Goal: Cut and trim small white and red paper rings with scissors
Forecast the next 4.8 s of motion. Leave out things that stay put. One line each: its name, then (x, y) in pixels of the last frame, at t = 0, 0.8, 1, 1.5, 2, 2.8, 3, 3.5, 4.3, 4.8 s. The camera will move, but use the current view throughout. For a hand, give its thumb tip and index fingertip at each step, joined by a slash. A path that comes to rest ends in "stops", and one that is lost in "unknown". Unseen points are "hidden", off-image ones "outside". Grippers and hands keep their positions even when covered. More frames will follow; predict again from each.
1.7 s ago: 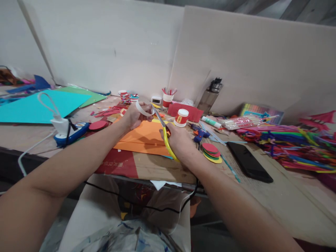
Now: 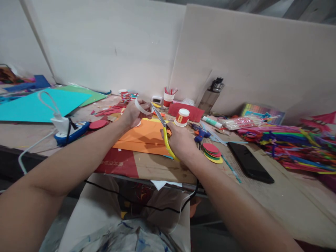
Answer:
yellow-handled scissors: (165, 129) (165, 128) (165, 128) (165, 128) (165, 127) (165, 127) (169, 126) (167, 127) (166, 127) (175, 131)
white paper ring: (144, 107) (145, 107) (145, 108) (145, 110) (145, 109) (145, 108) (145, 108) (147, 109) (147, 106) (151, 127)
left hand: (154, 103)/(150, 107) (155, 106)/(151, 109) (155, 107)/(152, 109) (155, 109)/(153, 111) (156, 108)/(152, 111) (156, 109)/(152, 111) (157, 110)/(152, 111) (156, 110)/(151, 112) (155, 112)/(152, 113) (144, 124)/(143, 124)
right hand: (164, 130)/(166, 129) (164, 129)/(166, 129) (164, 130)/(166, 129) (165, 131)/(167, 129) (166, 131)/(167, 129) (164, 129)/(165, 130) (164, 128)/(167, 130) (160, 128)/(166, 134) (159, 129)/(165, 135) (178, 134)/(179, 130)

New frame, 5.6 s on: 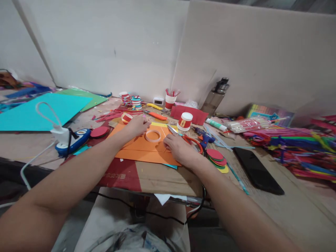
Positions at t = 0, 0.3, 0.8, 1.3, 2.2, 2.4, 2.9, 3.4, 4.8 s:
yellow-handled scissors: (176, 134) (176, 134) (176, 134) (176, 134) (176, 134) (176, 134) (179, 141) (178, 132) (179, 122)
white paper ring: (153, 136) (153, 136) (156, 132) (155, 134) (144, 127) (150, 132) stops
white paper cup bottom with red edge: hidden hidden (136, 127) (136, 127) (136, 127) (136, 127) (137, 126) (137, 110) (162, 114)
thin white paper trimming: (164, 134) (163, 133) (165, 158) (170, 227) hidden hidden hidden hidden hidden
left hand: (151, 124)/(148, 129) (154, 124)/(152, 129) (161, 131)/(159, 130) (159, 142)/(161, 130) (155, 125)/(155, 116) (146, 112)/(145, 115) (137, 131)/(139, 126) (140, 115)/(141, 113) (166, 121)/(160, 107)
right hand: (169, 146)/(165, 149) (168, 149)/(162, 153) (163, 152)/(164, 154) (175, 213)/(150, 197) (158, 183)/(146, 172) (157, 154)/(157, 154) (187, 147)/(185, 141) (184, 142)/(184, 130) (175, 123)/(177, 115)

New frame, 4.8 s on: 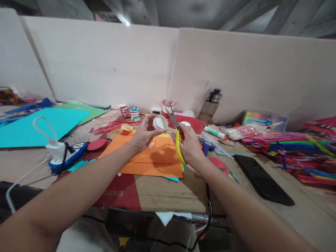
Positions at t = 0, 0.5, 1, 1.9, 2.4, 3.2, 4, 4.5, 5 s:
yellow-handled scissors: (177, 132) (177, 136) (182, 135) (174, 138) stops
left hand: (164, 131)/(158, 118) (158, 123)/(165, 122) (159, 123)/(161, 119) (163, 124)/(161, 117) (161, 122)/(156, 117) (166, 128)/(161, 118) (161, 124)/(160, 116) (161, 126)/(162, 119) (158, 122)/(160, 116)
right hand: (173, 133)/(175, 124) (170, 137)/(173, 129) (173, 135)/(174, 127) (172, 142)/(170, 132) (172, 142)/(171, 132) (173, 141)/(170, 132) (173, 140)/(173, 132) (175, 140)/(174, 131) (178, 141)/(175, 132)

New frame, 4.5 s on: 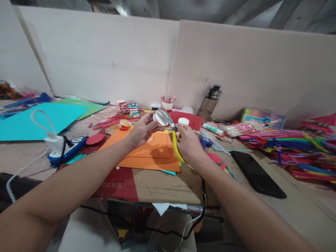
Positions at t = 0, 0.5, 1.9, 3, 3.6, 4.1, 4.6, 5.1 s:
white paper cup bottom with red edge: (161, 118) (159, 116) (159, 119) (156, 119) (155, 117) (155, 118) stops
left hand: (159, 120)/(160, 114) (156, 116)/(159, 112) (154, 113)/(161, 117) (151, 110)/(159, 117) (149, 108)/(157, 114) (150, 108)/(156, 116) (151, 112)/(158, 120) (150, 108)/(157, 117)

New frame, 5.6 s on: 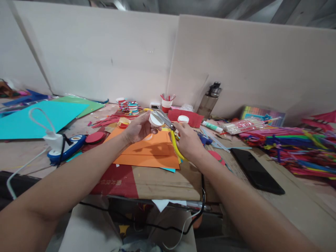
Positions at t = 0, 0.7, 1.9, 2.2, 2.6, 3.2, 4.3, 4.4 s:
left hand: (152, 109)/(159, 117) (150, 107)/(157, 114) (147, 104)/(157, 113) (149, 106)/(158, 117) (147, 102)/(158, 116) (147, 104)/(155, 113) (144, 102)/(157, 116) (144, 102)/(157, 116)

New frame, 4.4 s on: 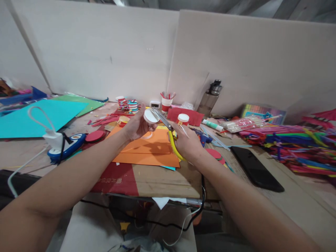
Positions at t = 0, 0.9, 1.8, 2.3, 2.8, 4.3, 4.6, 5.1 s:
white paper cup bottom with red edge: (151, 117) (152, 115) (153, 117) (151, 115) (158, 120) (158, 118) (157, 117) (155, 123)
left hand: (144, 100)/(157, 114) (146, 101)/(156, 112) (149, 106)/(156, 113) (148, 103)/(155, 113) (160, 129)/(160, 115) (154, 114)/(161, 113) (159, 122)/(160, 112) (161, 130)/(158, 118)

